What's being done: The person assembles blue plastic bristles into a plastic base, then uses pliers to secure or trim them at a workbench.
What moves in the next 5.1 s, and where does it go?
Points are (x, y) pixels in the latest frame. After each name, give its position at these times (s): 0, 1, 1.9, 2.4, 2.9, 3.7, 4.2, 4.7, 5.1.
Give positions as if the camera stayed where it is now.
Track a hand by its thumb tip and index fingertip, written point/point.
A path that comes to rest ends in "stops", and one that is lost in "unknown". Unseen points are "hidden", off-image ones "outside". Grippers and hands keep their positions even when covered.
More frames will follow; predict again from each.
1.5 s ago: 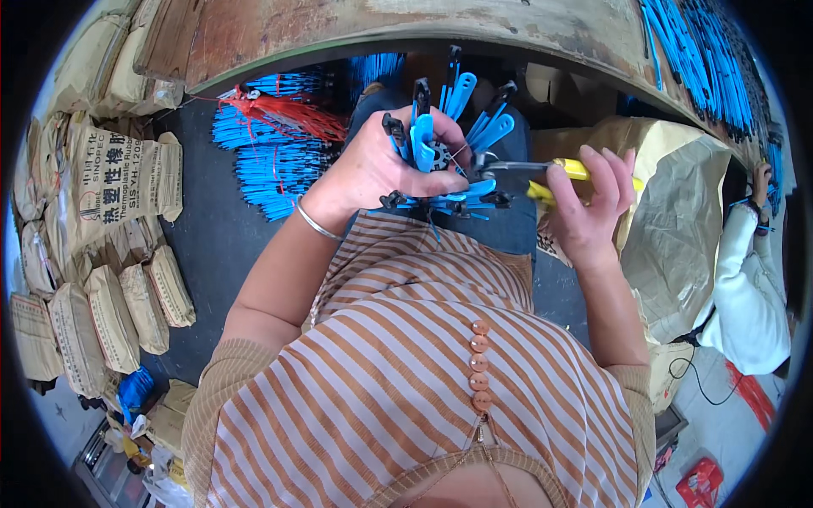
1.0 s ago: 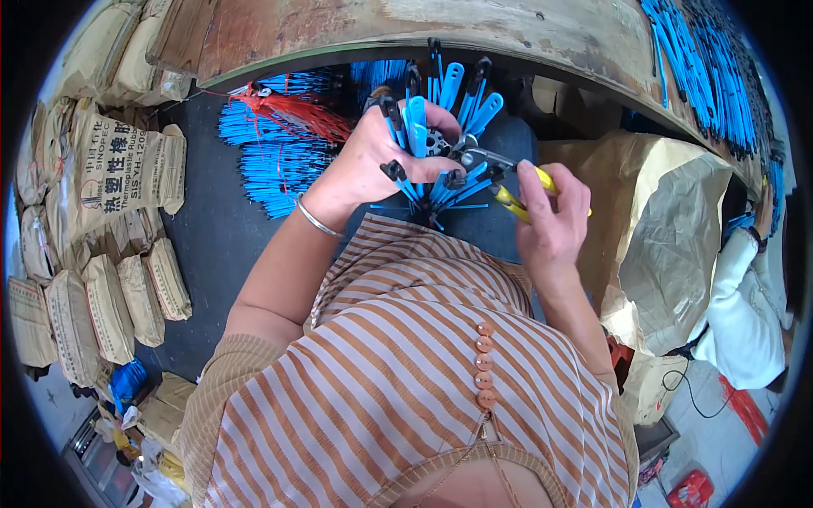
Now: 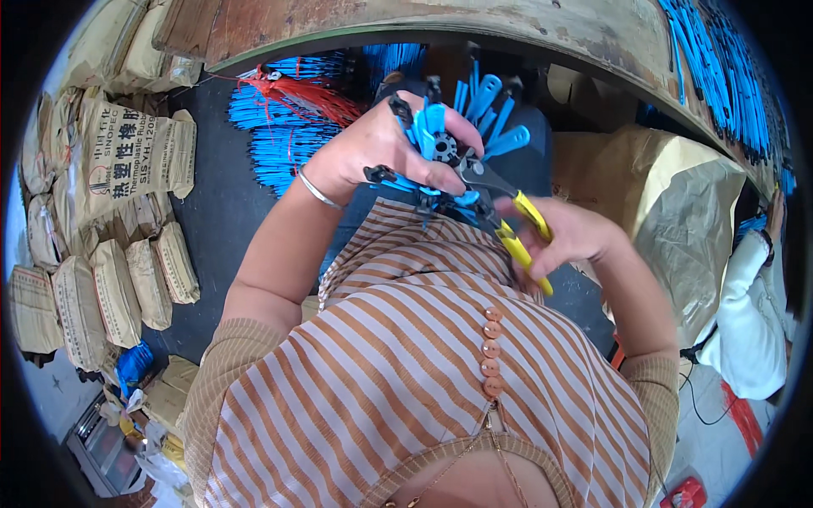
assembled blue umbrella rib frame: (447, 146) (437, 141) (347, 27) outside outside stops
yellow-handled pliers: (503, 207) (504, 176) (622, 62) (606, 14) (575, 9) stops
bunch of blue ribs with black tips: hidden hidden hidden hidden hidden outside outside (565, 8) (559, 3)
left hand: (456, 191)/(472, 154) (456, 179)/(459, 145) outside unknown
right hand: (536, 275)/(494, 231) (540, 212)/(516, 155) (617, 119)/(619, 64) (620, 51)/(632, 21) (656, 15)/(668, 26) unknown

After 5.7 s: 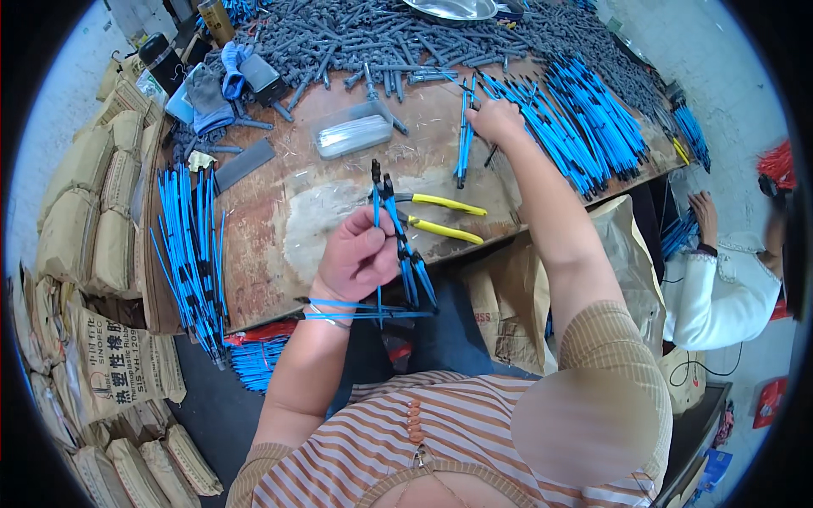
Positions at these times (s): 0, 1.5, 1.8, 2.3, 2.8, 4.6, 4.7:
bunch of blue ribs with black tips: (396, 241) hidden (391, 240) (403, 243) (407, 234) (410, 225) (417, 225)
right hand: (475, 110)/(486, 106) (444, 145)/(455, 134) (474, 104)/(482, 111) (454, 213)/(459, 206) (508, 120)/(522, 122) (488, 219)/(493, 229) (466, 241)/(477, 244)

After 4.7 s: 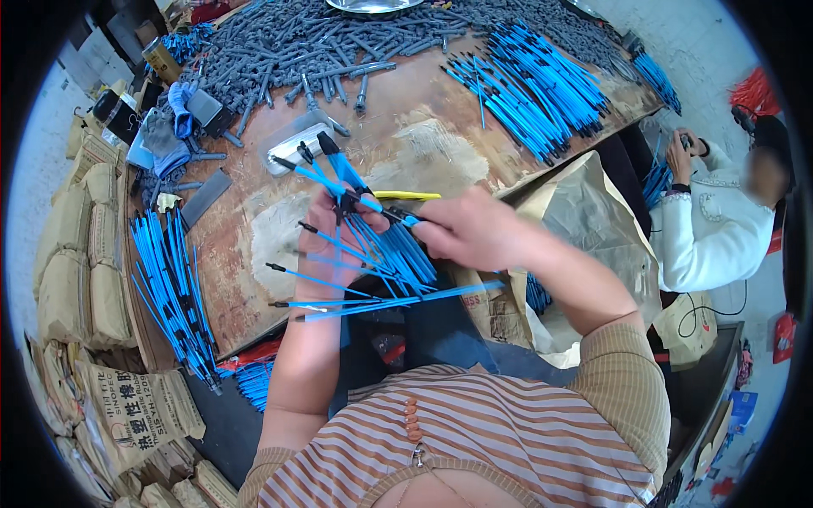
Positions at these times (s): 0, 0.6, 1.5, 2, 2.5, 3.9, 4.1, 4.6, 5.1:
bunch of blue ribs with black tips: (366, 226) (363, 225) (352, 247) (353, 248) (365, 239) (360, 277) (361, 321) (341, 320) (320, 310)
left hand: (338, 199)/(347, 190) (336, 208)/(342, 189) (316, 214)/(325, 204) (316, 212)/(323, 203) (340, 210)/(350, 199) (351, 280)/(354, 252) (375, 342)/(370, 320) (348, 316)/(349, 301) (334, 294)/(333, 282)
right hand: (416, 232)/(432, 233) (482, 109)/(500, 116) (396, 156)/(403, 150) (477, 67)/(476, 61) (422, 227)/(396, 206) (408, 263)/(402, 256) (406, 323)/(400, 315) (379, 253)/(361, 240) (285, 288)/(261, 264)

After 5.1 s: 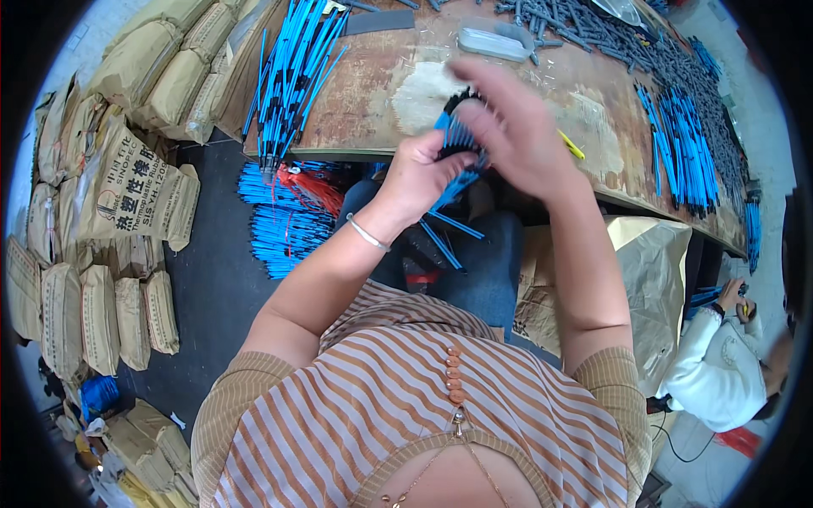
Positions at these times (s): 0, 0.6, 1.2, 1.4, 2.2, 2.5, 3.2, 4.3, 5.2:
thin metal wire: hidden hidden hidden hidden (502, 110) (499, 109) (492, 102) (483, 94) (478, 93)
right hand: (467, 105)/(459, 73) (517, 30)/(517, 23) (518, 8)/(518, 12) (489, 110)/(482, 112) (516, 128)/(516, 115) (513, 125)/(512, 111) (514, 122)/(504, 103) (517, 120)/(500, 97) (501, 106)/(490, 91)

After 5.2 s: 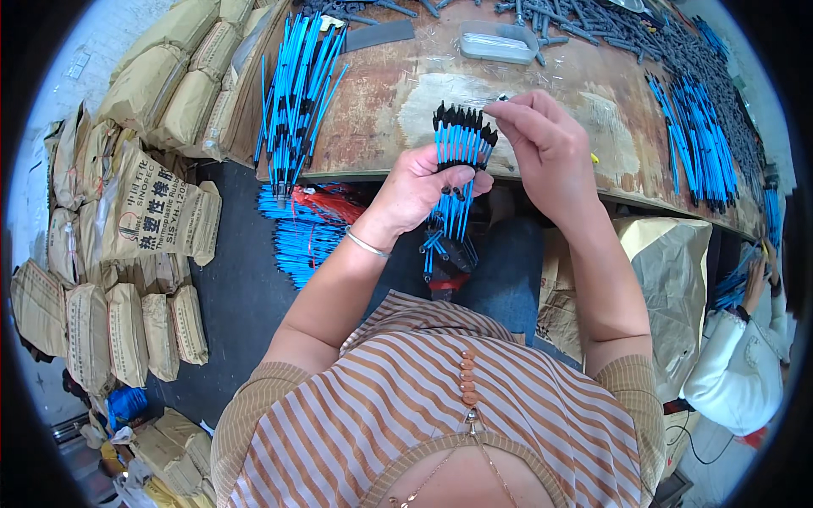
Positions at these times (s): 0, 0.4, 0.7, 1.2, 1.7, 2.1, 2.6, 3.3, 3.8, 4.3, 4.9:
bunch of blue ribs with black tips: (461, 165) (462, 165) (461, 165) (462, 167) (461, 169) (461, 170) (463, 172) (456, 180) stops
thin metal wire: (480, 109) (471, 107) (471, 108) (473, 115) (466, 117) (460, 119) (462, 122) (461, 184) (459, 185) (452, 178) (454, 177)
right hand: (506, 121)/(492, 106) (511, 127)/(487, 107) (511, 122)/(488, 106) (510, 123)/(491, 111) (502, 125)/(485, 113) (499, 128)/(482, 116) (507, 124)/(486, 117) (512, 24)/(498, 20) (532, 32)/(526, 23) (532, 159)/(533, 146) (529, 158)/(529, 144)

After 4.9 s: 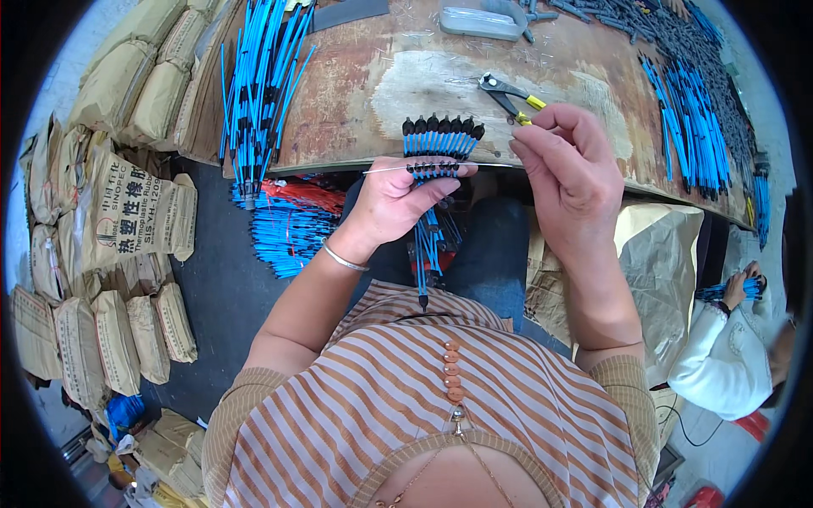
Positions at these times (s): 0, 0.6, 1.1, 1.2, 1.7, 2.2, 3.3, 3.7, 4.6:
thin metal wire: (508, 135) (507, 137) (499, 139) (496, 138) (488, 130) (476, 131) (450, 132) (432, 129) (422, 134)
right hand: (523, 148)/(524, 134) (522, 149)/(524, 137) (521, 144)/(521, 132) (517, 141)/(516, 129) (512, 137)/(511, 124) (504, 134)/(498, 118) (489, 150)/(472, 119) (487, 151)/(456, 114) (472, 155)/(450, 127)

